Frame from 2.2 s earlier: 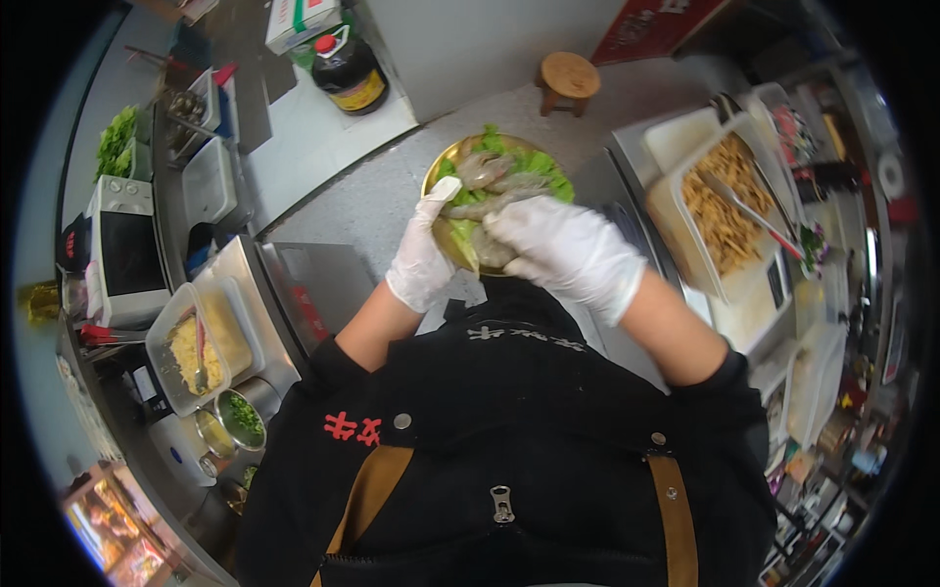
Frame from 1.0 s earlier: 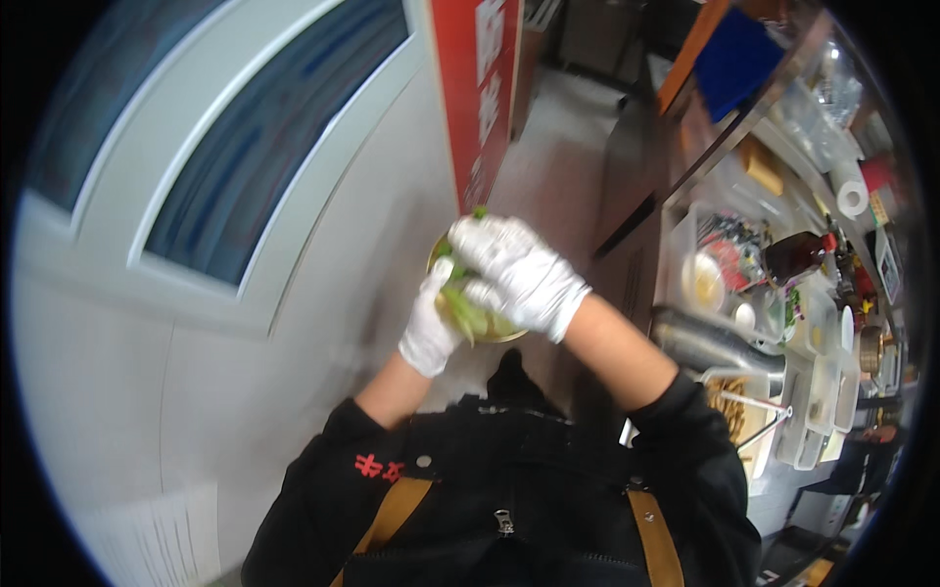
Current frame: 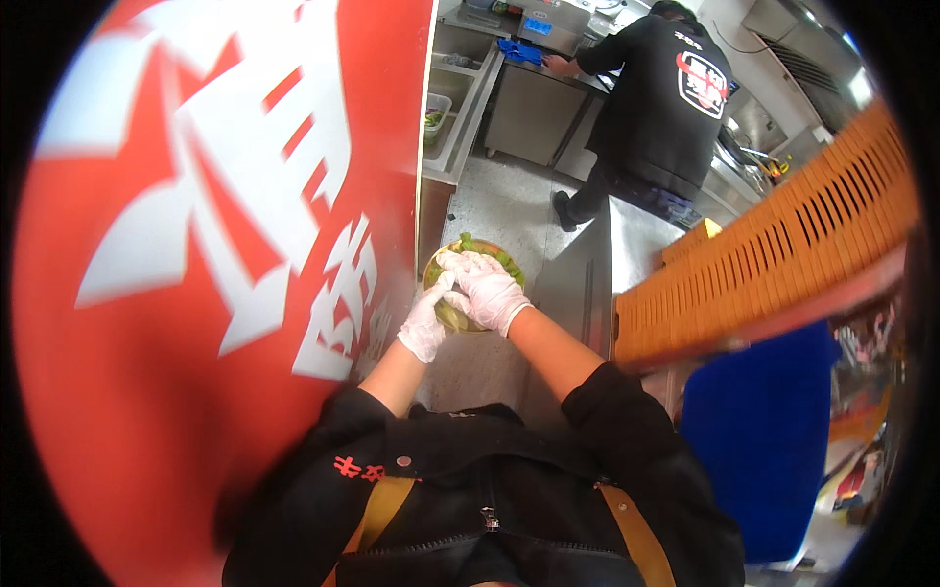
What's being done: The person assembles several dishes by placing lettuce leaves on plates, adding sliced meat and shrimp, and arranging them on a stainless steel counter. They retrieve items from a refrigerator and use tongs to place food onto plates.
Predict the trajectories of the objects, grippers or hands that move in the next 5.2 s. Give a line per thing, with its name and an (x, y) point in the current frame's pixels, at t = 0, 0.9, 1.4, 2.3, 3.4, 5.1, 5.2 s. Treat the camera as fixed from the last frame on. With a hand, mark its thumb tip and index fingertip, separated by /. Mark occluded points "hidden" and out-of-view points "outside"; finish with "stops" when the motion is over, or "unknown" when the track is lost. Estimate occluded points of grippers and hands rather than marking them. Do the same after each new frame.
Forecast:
gold plate with lettuce and shrimp: (470, 285) (453, 129) (435, 108) (426, 49) (424, 53) (434, 46) (434, 48)
steel faucet lever: hidden (408, 32) (389, 49) (387, 58) stops
left hand: (446, 271)/(460, 264) (437, 129)/(443, 127) (423, 103)/(422, 111) (415, 47)/(413, 53) (411, 51)/(414, 55) (421, 46)/(423, 50) (421, 47)/(423, 50)
right hand: (448, 296)/(443, 259) (439, 118)/(425, 108) (387, 61)/(380, 53) (431, 45)/(422, 33) (427, 52)/(417, 38) (436, 44)/(426, 36) (436, 48)/(426, 40)

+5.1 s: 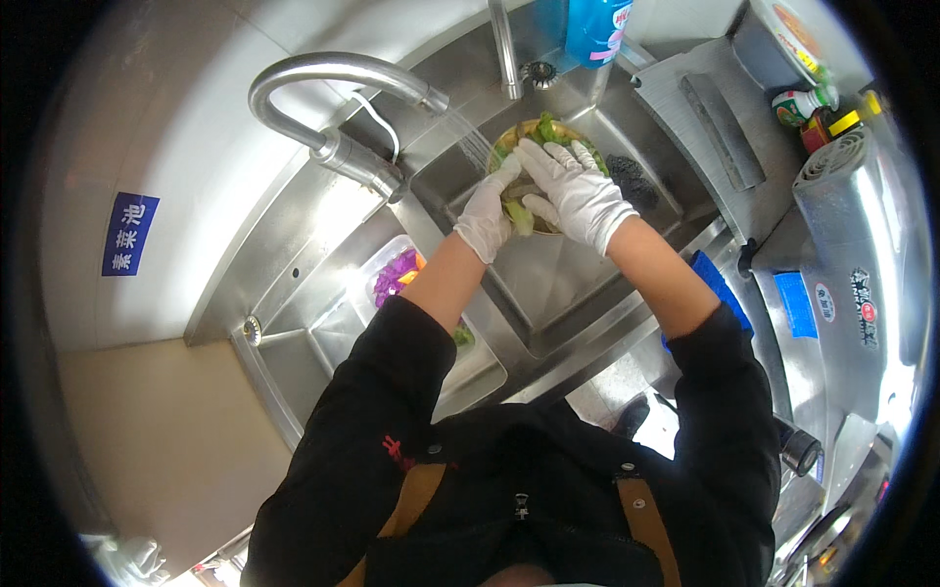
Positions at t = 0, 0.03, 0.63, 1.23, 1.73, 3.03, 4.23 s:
gold plate with lettuce and shrimp: (543, 176) (542, 177) (511, 183) (521, 191) (491, 184) (490, 191) (563, 243)
left hand: (512, 158)/(526, 156) (514, 157)/(527, 156) (476, 175)/(493, 162) (496, 178)/(509, 173) (471, 176)/(479, 166) (475, 182)/(484, 171) (573, 254)/(545, 208)
right hand: (537, 187)/(528, 141) (538, 192)/(529, 146) (565, 157)/(559, 143) (497, 204)/(495, 161) (526, 182)/(527, 137) (469, 206)/(489, 151) (551, 258)/(569, 215)

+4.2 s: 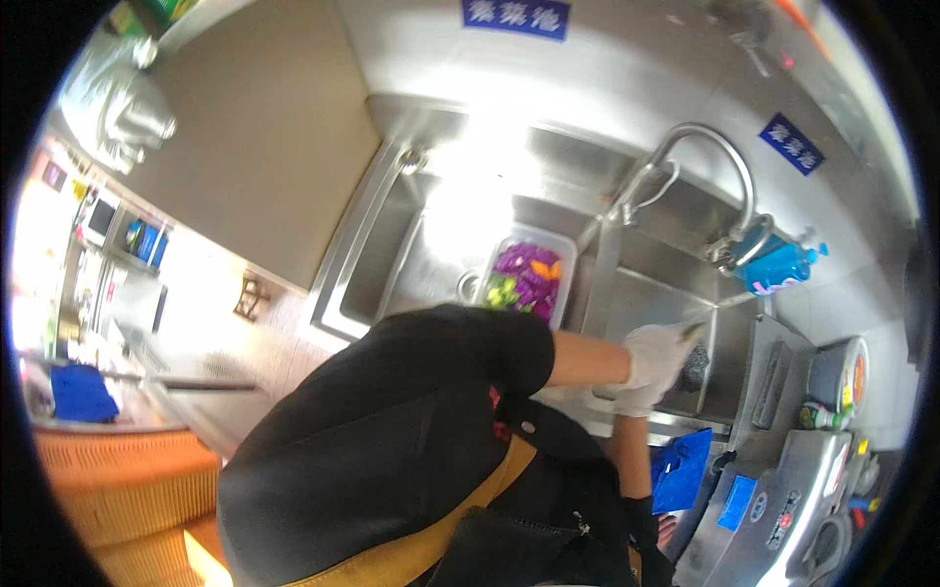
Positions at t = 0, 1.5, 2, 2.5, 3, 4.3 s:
gold plate with lettuce and shrimp: (679, 346) (222, 304) (161, 304) (148, 257) (122, 299) (95, 316)
left hand: (687, 355)/(700, 321) (161, 328)/(163, 317) (117, 309)/(120, 296) (115, 271)/(118, 266) (103, 292)/(104, 292) (76, 308)/(78, 311)
right hand: (661, 348)/(684, 339) (162, 323)/(164, 319) (128, 316)/(130, 317) (119, 273)/(116, 276) (100, 290)/(99, 293) (81, 284)/(82, 288)

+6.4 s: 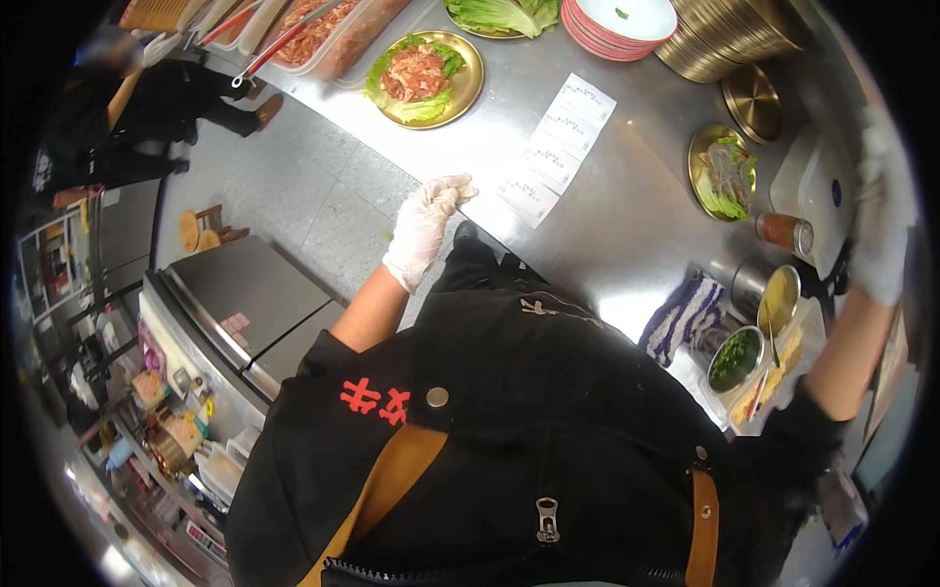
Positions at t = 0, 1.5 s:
left hand: (458, 191)/(469, 180) (444, 162)/(459, 166)

